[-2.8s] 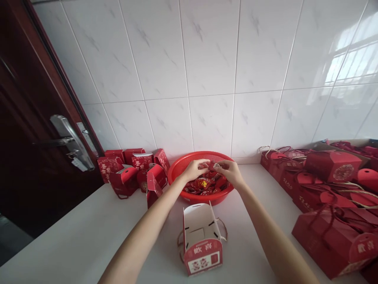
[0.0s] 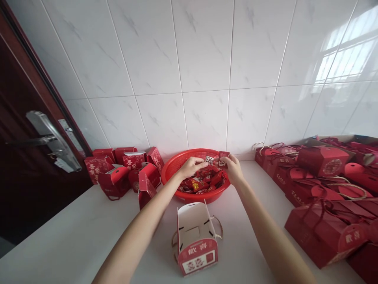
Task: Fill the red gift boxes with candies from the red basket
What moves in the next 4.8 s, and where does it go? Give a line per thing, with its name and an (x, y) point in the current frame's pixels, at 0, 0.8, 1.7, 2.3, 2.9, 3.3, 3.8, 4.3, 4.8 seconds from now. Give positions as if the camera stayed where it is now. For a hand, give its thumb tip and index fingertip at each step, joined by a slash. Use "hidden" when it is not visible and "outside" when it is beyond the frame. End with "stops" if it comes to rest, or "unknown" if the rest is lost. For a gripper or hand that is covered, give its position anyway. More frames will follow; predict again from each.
bunch of red wrapped candies: (222, 160) (222, 159) (218, 161) (218, 161) (218, 163) (215, 164) stops
left hand: (210, 163)/(202, 171) (208, 188)/(210, 180) (198, 166)/(196, 171) (201, 168)/(202, 171) (204, 160)/(200, 165) (205, 161)/(203, 165) (195, 197)/(204, 189) (198, 190)/(205, 185) (203, 178)/(205, 171)
right hand: (218, 156)/(222, 158) (219, 157)/(222, 155) (218, 155)/(220, 156) (218, 154)/(218, 155) (213, 156)/(215, 157) (208, 162)/(212, 161) (210, 161)/(212, 160) stops

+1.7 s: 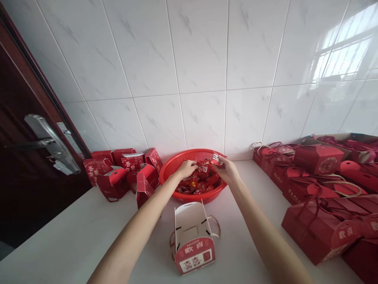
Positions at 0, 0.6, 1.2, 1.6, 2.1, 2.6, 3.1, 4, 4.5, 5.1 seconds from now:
left hand: (197, 167)/(195, 171) (199, 169)/(200, 171) (202, 160)/(198, 165) (202, 161)/(201, 166) (193, 197)/(202, 189) (196, 190)/(204, 185) (202, 178)/(203, 172) (196, 170)/(198, 164) (194, 167)/(200, 164) (197, 167)/(197, 160)
right hand: (216, 155)/(218, 156) (216, 154)/(216, 155) (210, 156)/(212, 157) (206, 162)/(209, 161) (207, 161)/(209, 160) (207, 160)/(210, 160) (208, 160)/(211, 160) (211, 157)/(214, 157) (210, 157)/(214, 158) (207, 159)/(210, 158)

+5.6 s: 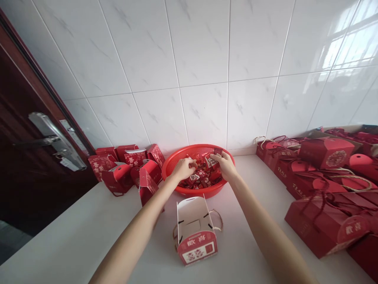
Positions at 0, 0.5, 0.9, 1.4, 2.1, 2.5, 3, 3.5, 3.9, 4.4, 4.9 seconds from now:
bunch of red wrapped candies: (211, 160) (212, 160) (212, 160) (213, 160) (214, 159) (216, 158) (215, 157) (215, 158) (214, 159) (211, 158) (203, 173)
red and white wrapped candy: hidden hidden hidden hidden hidden hidden (193, 168) (196, 167) (199, 164) (192, 161) (176, 174)
left hand: (192, 171)/(197, 170) (195, 190)/(207, 185) (197, 180)/(201, 175) (199, 177)/(202, 170) (190, 189)/(195, 187) (195, 179)/(198, 179) (195, 169)/(201, 163) (193, 170)/(199, 162) (198, 166)/(199, 158) (191, 161)/(189, 155) (185, 174)/(186, 166)
right hand: (209, 154)/(212, 154) (210, 154)/(213, 153) (209, 154)/(213, 155) (210, 154)/(213, 154) (212, 153)/(215, 153) (212, 152)/(216, 153) (212, 152)/(216, 154) (212, 152)/(216, 153) (210, 153)/(214, 153) (207, 151)/(207, 151) (193, 168)/(196, 164)

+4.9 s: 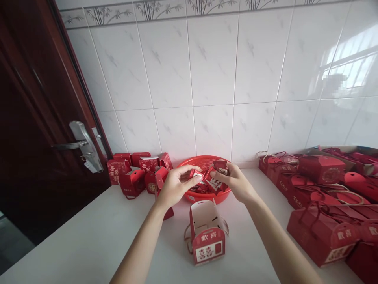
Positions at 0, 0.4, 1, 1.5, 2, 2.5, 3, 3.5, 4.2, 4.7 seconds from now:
bunch of red wrapped candies: (217, 177) (215, 187) (220, 195) (212, 195) (201, 204) (196, 211) (210, 200) (204, 197) (200, 211) (207, 224)
red and white wrapped candy: (196, 176) (195, 182) (201, 205) (207, 222) (207, 222) (207, 222) (207, 222) (207, 222) (207, 222) hidden
left hand: (202, 176)/(201, 171) (201, 185)/(203, 176) (205, 204)/(206, 204) (202, 201)/(198, 207) (188, 217)/(189, 213) (189, 222)/(192, 216) (189, 224)/(200, 210) (189, 223)/(196, 210) (189, 224)/(201, 210) (194, 222)/(199, 210)
right hand: (210, 172)/(210, 170) (206, 185)/(207, 179) (215, 192)/(214, 192) (208, 189)/(208, 190) (198, 200)/(197, 200) (195, 208)/(194, 207) (210, 201)/(213, 204) (195, 200)/(204, 200) (205, 212)/(200, 212) (209, 197)/(205, 195)

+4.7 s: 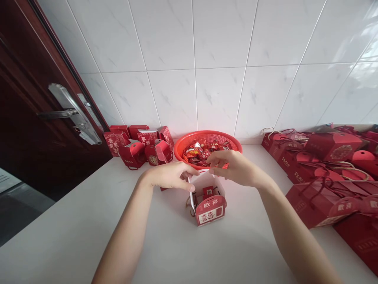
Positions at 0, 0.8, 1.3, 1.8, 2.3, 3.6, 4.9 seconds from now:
left hand: (195, 192)/(200, 181) (205, 181)/(205, 193) (202, 187)/(203, 192) (206, 184)/(202, 192) (210, 190)/(206, 188) (207, 195)/(210, 184) (184, 191)/(197, 177)
right hand: (211, 170)/(207, 168) (215, 198)/(212, 199) (214, 202)/(211, 204) (214, 201)/(216, 208) (219, 192)/(223, 195) (224, 193)/(228, 195) (213, 203)/(214, 204)

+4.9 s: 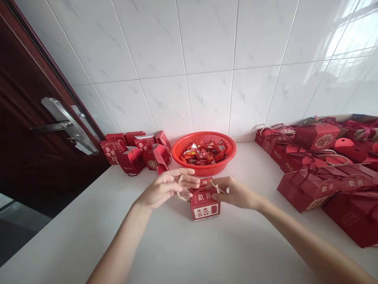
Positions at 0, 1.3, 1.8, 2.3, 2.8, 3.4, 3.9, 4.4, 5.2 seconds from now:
red gift box with rope handles: (204, 200) (216, 190) (216, 190) (217, 189) (217, 190) (220, 192) (224, 191) (224, 191) (231, 182)
left hand: (184, 188)/(195, 174) (208, 175)/(213, 153) (210, 179)/(210, 176) (211, 181)/(211, 181) (213, 182)/(212, 184) (220, 179)/(214, 169) (220, 181)/(217, 182) (222, 182)/(214, 186) (222, 178)/(220, 177)
right hand: (212, 198)/(213, 198) (214, 171)/(219, 172) (213, 169)/(217, 170) (211, 173)/(213, 171) (211, 171)/(216, 173) (216, 166)/(222, 168) (223, 170)/(223, 170) (224, 167)/(227, 169) (236, 155)/(239, 159)

